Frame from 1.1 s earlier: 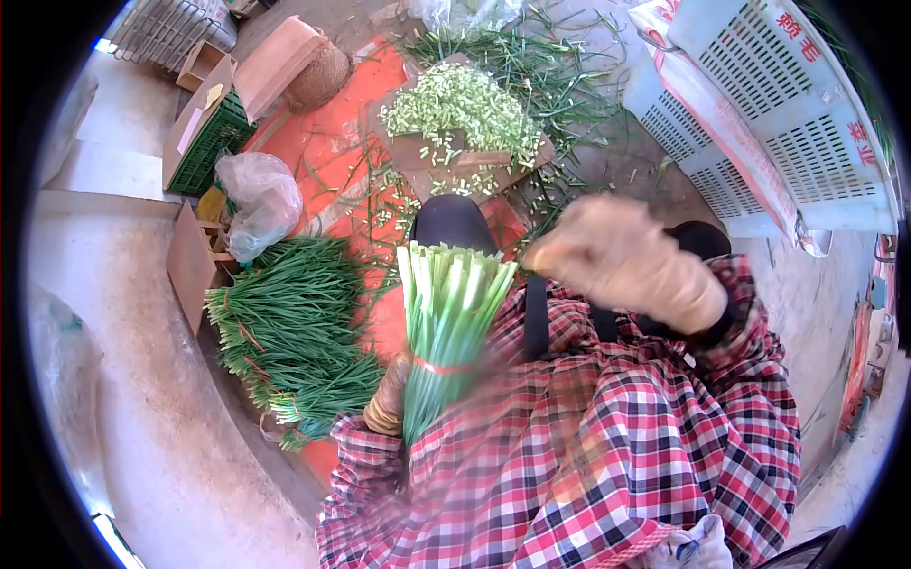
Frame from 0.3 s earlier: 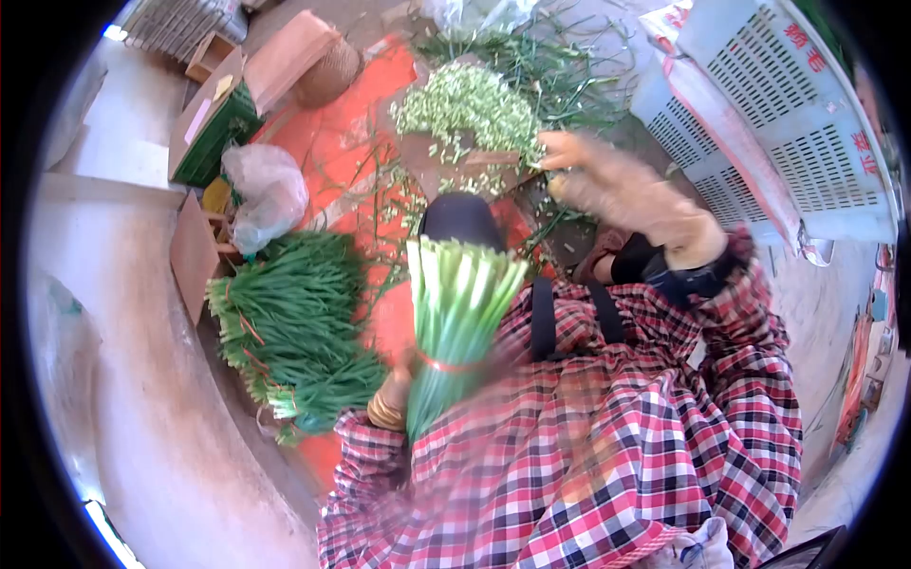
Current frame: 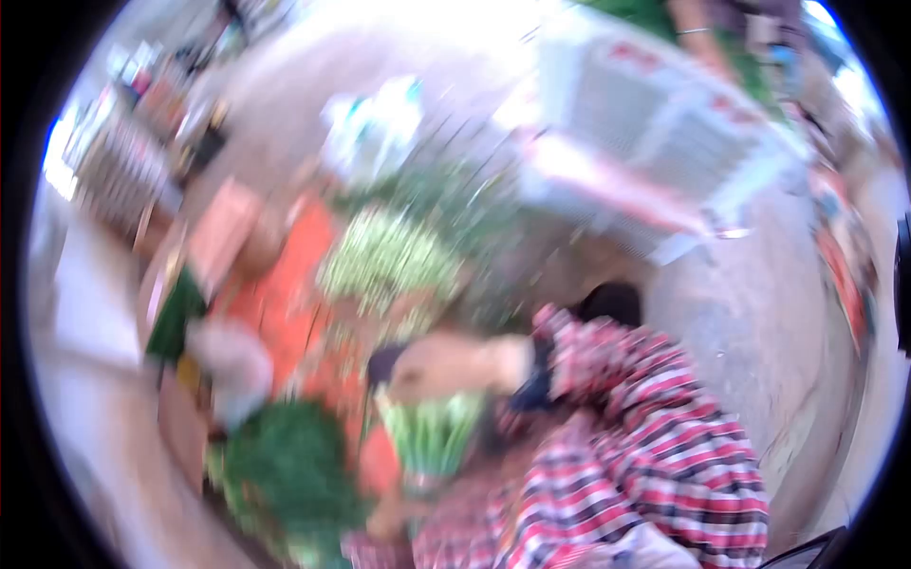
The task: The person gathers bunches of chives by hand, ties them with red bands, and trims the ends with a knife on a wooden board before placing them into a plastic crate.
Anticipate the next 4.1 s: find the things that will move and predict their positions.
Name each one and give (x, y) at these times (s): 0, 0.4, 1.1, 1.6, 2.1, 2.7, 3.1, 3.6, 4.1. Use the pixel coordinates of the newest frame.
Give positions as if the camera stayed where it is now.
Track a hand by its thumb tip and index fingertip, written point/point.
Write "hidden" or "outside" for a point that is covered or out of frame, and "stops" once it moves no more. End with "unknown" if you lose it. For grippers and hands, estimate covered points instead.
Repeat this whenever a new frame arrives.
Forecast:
bunch of chives tied with a red band: (430, 458) (468, 421) (502, 367) (507, 375) (352, 212) (450, 227) (428, 246) (417, 287) (383, 395)
left hand: (415, 468)/(425, 433) (477, 435)/(466, 385) (510, 442)/(493, 373) (508, 448)/(502, 407) (371, 202)/(348, 169) (405, 203)/(411, 190) (400, 239)/(392, 214) (355, 286)/(387, 243) (391, 363)/(390, 376)
right hand: (397, 382)/(399, 374) (418, 365)/(394, 359) (458, 420)/(441, 404) (580, 255)/(587, 238) (691, 326)/(695, 316) (559, 263)/(567, 172) (572, 272)/(538, 221) (501, 392)/(508, 386) (557, 303)/(550, 277)

